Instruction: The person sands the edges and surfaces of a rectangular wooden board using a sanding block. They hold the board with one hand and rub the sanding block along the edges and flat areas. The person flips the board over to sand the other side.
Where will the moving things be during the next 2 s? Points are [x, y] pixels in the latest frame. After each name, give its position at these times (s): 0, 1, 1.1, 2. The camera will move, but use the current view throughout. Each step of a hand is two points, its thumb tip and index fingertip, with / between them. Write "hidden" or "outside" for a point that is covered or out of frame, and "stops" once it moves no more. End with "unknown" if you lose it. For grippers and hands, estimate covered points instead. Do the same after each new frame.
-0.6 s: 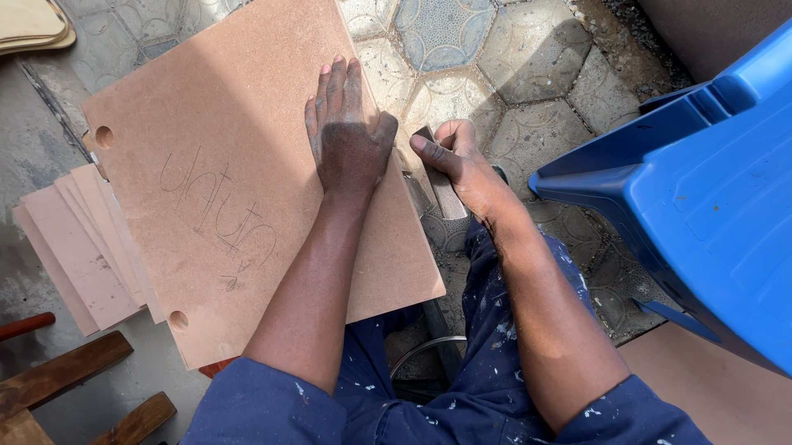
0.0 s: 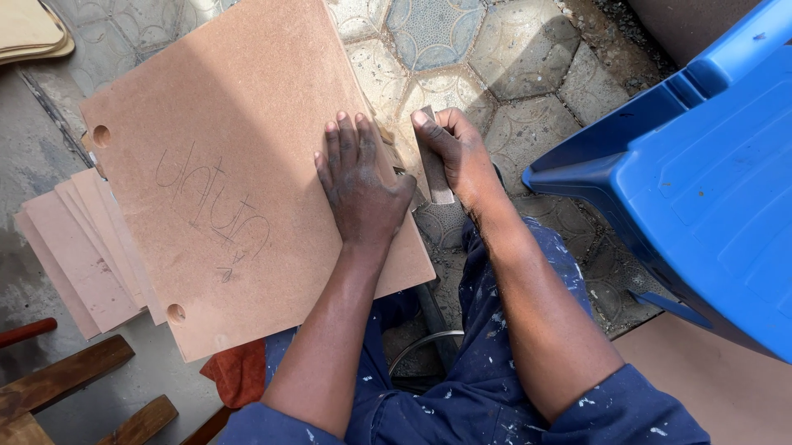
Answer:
sanding block: [433, 158] [435, 195] [428, 212] [435, 182]
brown wooden board with handwriting and two holes: [251, 171] [246, 156] [246, 153] [237, 149]
left hand: [401, 180]/[361, 116] [389, 164]/[357, 129] [404, 149]/[346, 111] [396, 162]/[348, 108]
right hand: [417, 116]/[427, 135] [420, 141]/[431, 176] [417, 169]/[428, 197] [421, 168]/[441, 182]

